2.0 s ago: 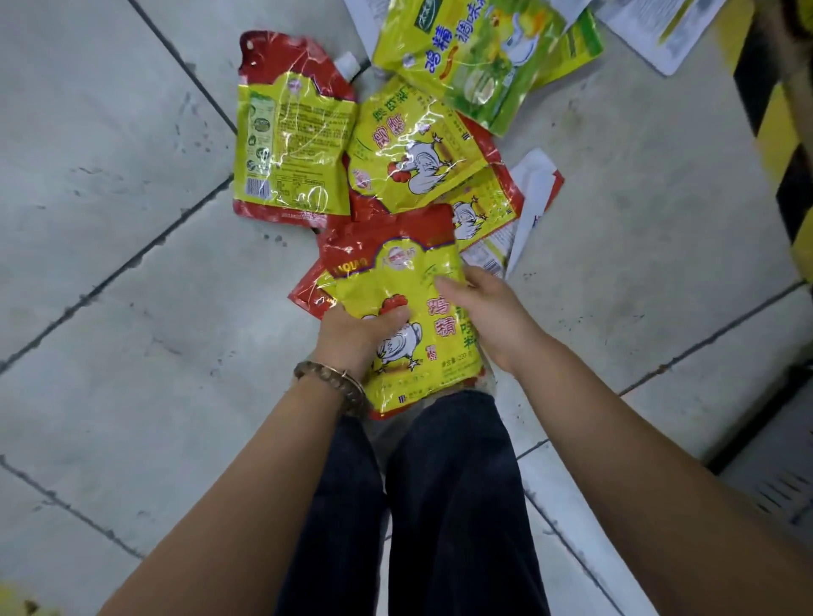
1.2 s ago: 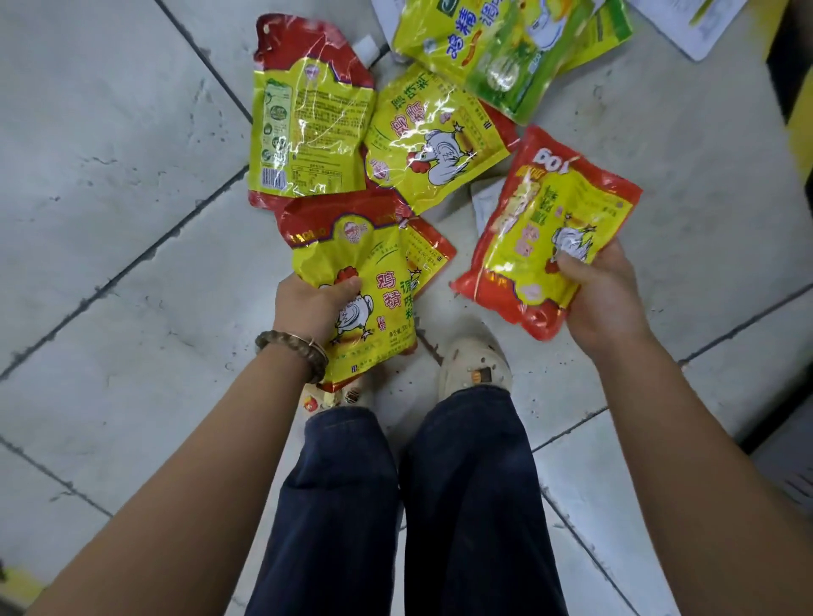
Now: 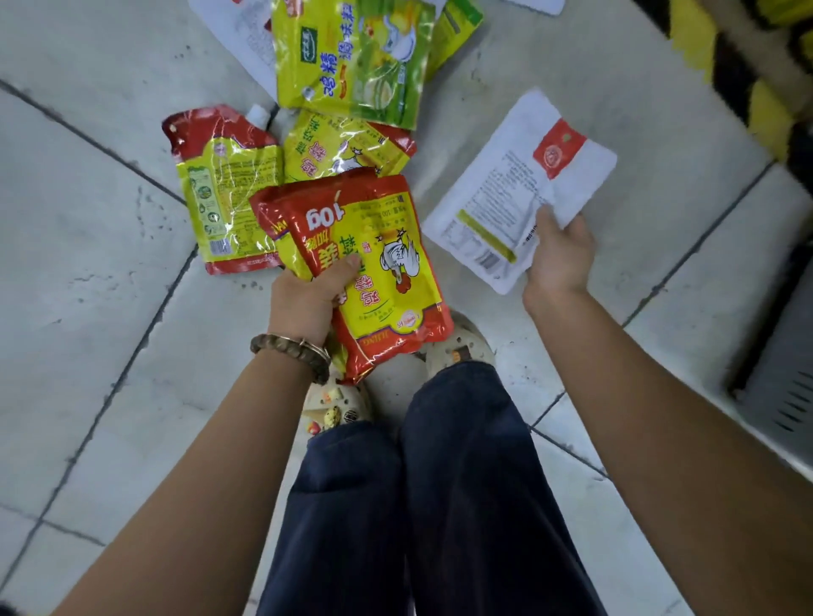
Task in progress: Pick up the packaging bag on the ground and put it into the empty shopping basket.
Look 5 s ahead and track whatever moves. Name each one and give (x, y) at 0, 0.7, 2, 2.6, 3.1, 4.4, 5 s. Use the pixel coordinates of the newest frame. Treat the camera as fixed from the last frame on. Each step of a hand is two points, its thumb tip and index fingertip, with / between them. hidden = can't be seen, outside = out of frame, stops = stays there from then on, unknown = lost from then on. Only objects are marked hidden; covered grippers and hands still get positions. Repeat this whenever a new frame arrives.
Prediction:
large yellow and red chicken seasoning bag: (299, 235) outside outside outside stops
red and yellow 10g chicken seasoning bag: (368, 267) outside outside stops
white pouch with red label: (521, 191) outside outside outside stops
red and yellow 10g chicken seasoning bag: (341, 287) (341, 287) (341, 287) (341, 287) (341, 287) (326, 318) (301, 299)
yellow and red spouted chicken seasoning pouch: (343, 150) (343, 150) (343, 150) (343, 150) (343, 150) (343, 150) (363, 177)
left hand: (362, 255)/(354, 251) outside outside outside (800, 482)/(698, 365) (272, 322)/(275, 310) (289, 294)/(280, 282)
right hand: (537, 213)/(535, 195) outside outside outside outside (311, 300)/(303, 290) (376, 176)/(393, 188)

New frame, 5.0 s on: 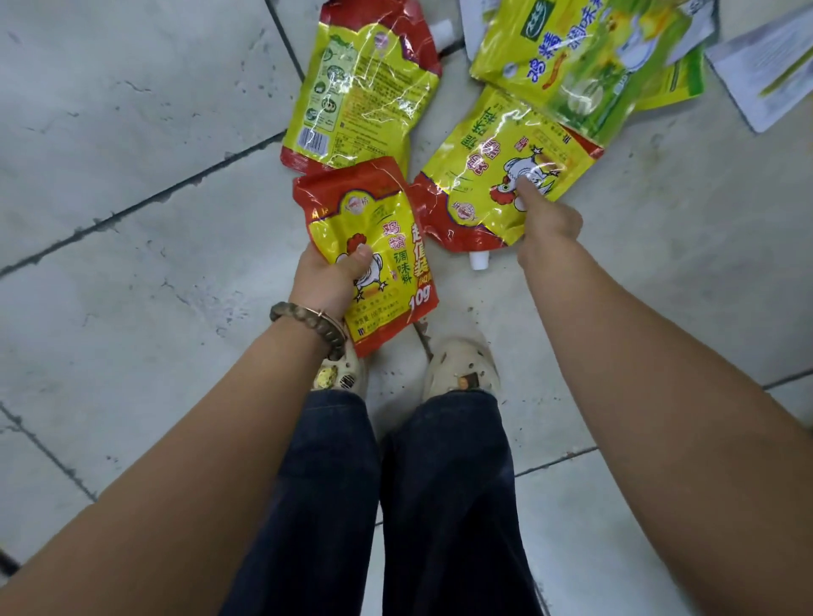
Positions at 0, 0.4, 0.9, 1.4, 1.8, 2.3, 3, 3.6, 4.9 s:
red and yellow 10g chicken seasoning bag: (371, 254) (382, 242) (320, 216) (255, 237) (318, 318) hidden outside outside hidden
yellow and red spouted chicken seasoning pouch: (506, 171) (519, 234) (388, 176) (309, 186) (407, 237) outside outside outside hidden
yellow and red spouted pouch with barcode: (362, 89) (362, 89) (362, 89) (382, 105) (579, 308) outside outside outside hidden
left hand: (370, 244)/(365, 226) (371, 227)/(384, 224) (330, 226)/(319, 198) (266, 241)/(252, 223) (306, 305)/(310, 262) outside outside outside unknown
right hand: (513, 178)/(517, 198) (511, 241)/(521, 212) (406, 127)/(403, 165) (393, 128)/(411, 134) (583, 337)/(607, 312) outside outside outside outside

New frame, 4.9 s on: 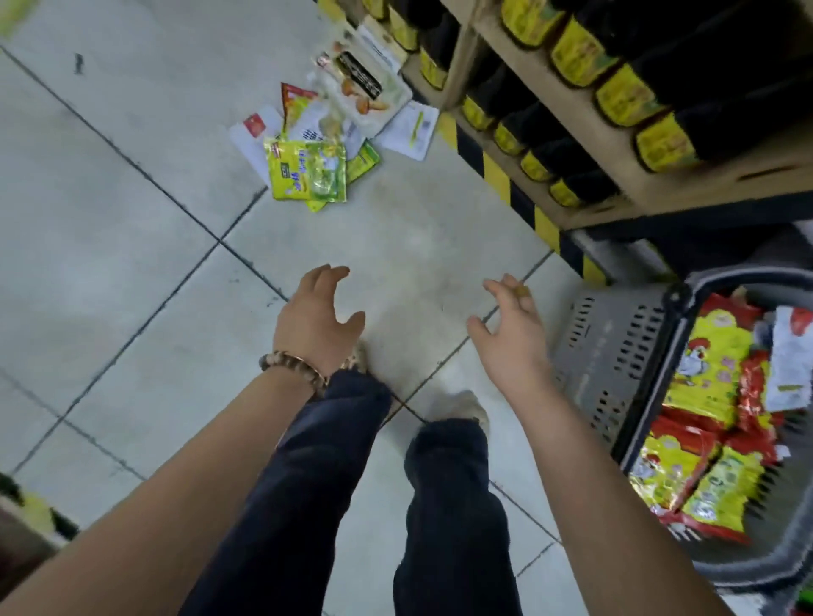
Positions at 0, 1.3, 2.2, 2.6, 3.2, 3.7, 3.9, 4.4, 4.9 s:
yellow and green chicken bouillon bag: (306, 170) (302, 176) (289, 145) (288, 154) (244, 134) (223, 136) (221, 131) (283, 126) (555, 299)
cream mushroom seasoning pouch with black stripe: (360, 83) (360, 83) (353, 76) (351, 90) (287, 141) (270, 143) (272, 144) (323, 168) (589, 376)
white and tan spouted seasoning pouch: (328, 124) (328, 124) (328, 124) (328, 124) (340, 114) (352, 128) (366, 145) (418, 194) (657, 451)
left hand: (357, 311)/(346, 267) (276, 185)/(263, 187) (295, 141)/(288, 142) (289, 148)/(284, 146) (283, 142)/(277, 145) (257, 149)/(255, 148) (249, 149)/(251, 144) (300, 168)/(297, 155) (567, 366)/(567, 347)
right hand: (472, 311)/(484, 275) (312, 167)/(314, 159) (356, 89)/(387, 66) (357, 101)/(362, 92) (342, 131)/(350, 144) (350, 121)/(379, 128) (368, 140)/(383, 138) (430, 192)/(446, 195) (676, 465)/(692, 454)

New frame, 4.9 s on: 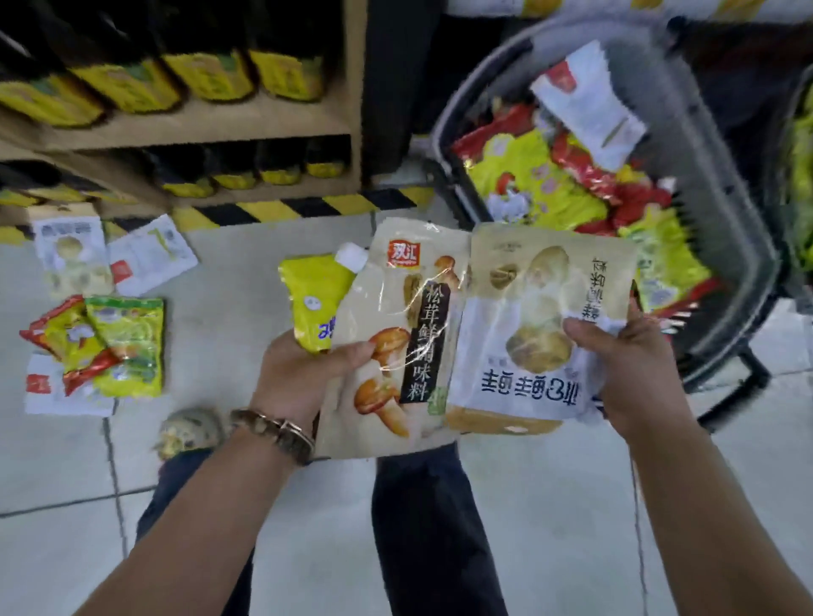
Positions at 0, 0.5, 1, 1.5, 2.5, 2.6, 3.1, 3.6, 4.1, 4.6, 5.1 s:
yellow and green chicken bouillon bag: (318, 302) (586, 111) (557, 123) (542, 154) stops
cream mushroom seasoning pouch with black stripe: (404, 340) (629, 175) (626, 185) (619, 189) hidden hidden hidden hidden hidden hidden hidden
white and tan spouted seasoning pouch: (540, 328) (681, 237) (681, 246) (687, 237) hidden hidden hidden hidden hidden hidden hidden
red and yellow 10g chicken seasoning bag: (71, 340) (71, 340) (71, 340) (71, 340) (71, 340) (71, 340) (78, 336) (71, 332) (66, 346) (59, 337) (26, 338)
flat white and tan seasoning packet: (71, 250) (71, 250) (71, 250) (71, 250) (71, 250) (71, 250) (71, 250) (71, 250) (76, 250) (42, 285) (73, 327)
left hand: (377, 353)/(361, 337) (632, 141)/(577, 149) (614, 190)/(608, 120) (607, 230)/(613, 173) (26, 439)/outside (20, 444)/outside (73, 392)/(61, 381) (54, 335)/(68, 333) (55, 341)/(62, 345) (44, 340)/(48, 336) (72, 327)/(69, 327)
right hand: (565, 322)/(569, 297) (690, 240)/(692, 237) (658, 238)/(701, 227) (606, 239)/(651, 218) (88, 383)/(88, 355) (74, 383)/(72, 359) (76, 345)/(103, 336) (86, 340)/(85, 332) (71, 236)/(100, 233) (39, 253)/(40, 252) (125, 263)/(121, 235)

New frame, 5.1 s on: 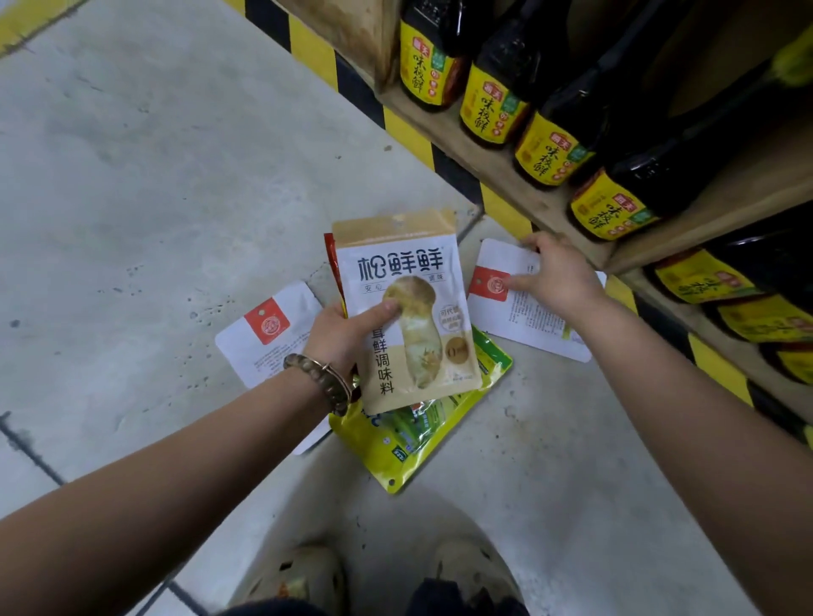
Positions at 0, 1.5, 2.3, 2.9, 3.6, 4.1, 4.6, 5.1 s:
red and yellow 10g chicken seasoning bag: (335, 267) hidden outside hidden hidden hidden hidden hidden
white pouch with red label: (277, 349) (277, 349) (277, 349) (277, 349) (277, 349) (277, 349) (277, 349) (286, 335)
yellow and green spouted seasoning pouch: (419, 422) (419, 422) (419, 422) (419, 422) (419, 422) (419, 422) (419, 422) (412, 390)

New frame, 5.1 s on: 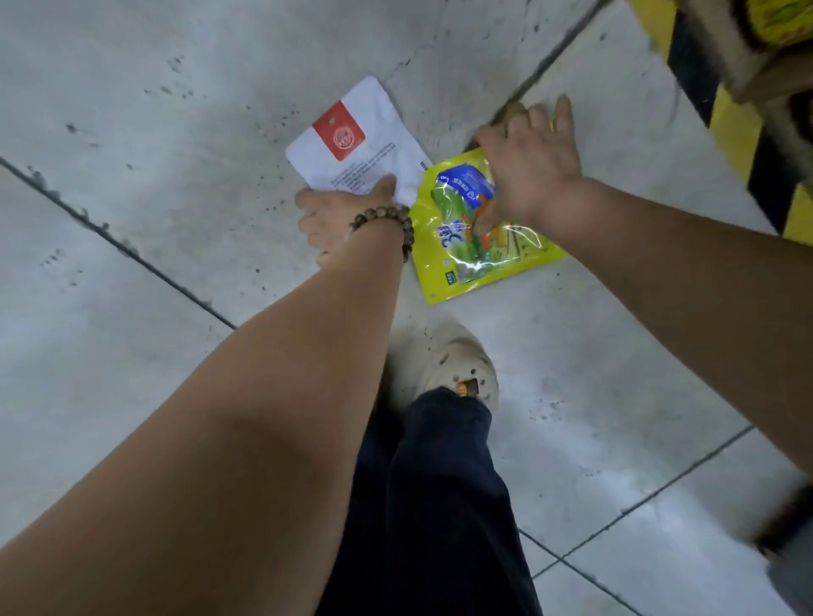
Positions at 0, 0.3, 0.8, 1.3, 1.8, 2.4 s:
white pouch with red label: (358, 159) (363, 151) (496, 197) hidden outside outside
yellow and green spouted seasoning pouch: (483, 226) (494, 237) (748, 385) outside outside outside
left hand: (391, 171)/(318, 198) (378, 175)/(373, 185) (496, 268)/(491, 197) unknown
right hand: (479, 230)/(492, 137) (494, 225)/(528, 194) (796, 388)/(809, 410) unknown

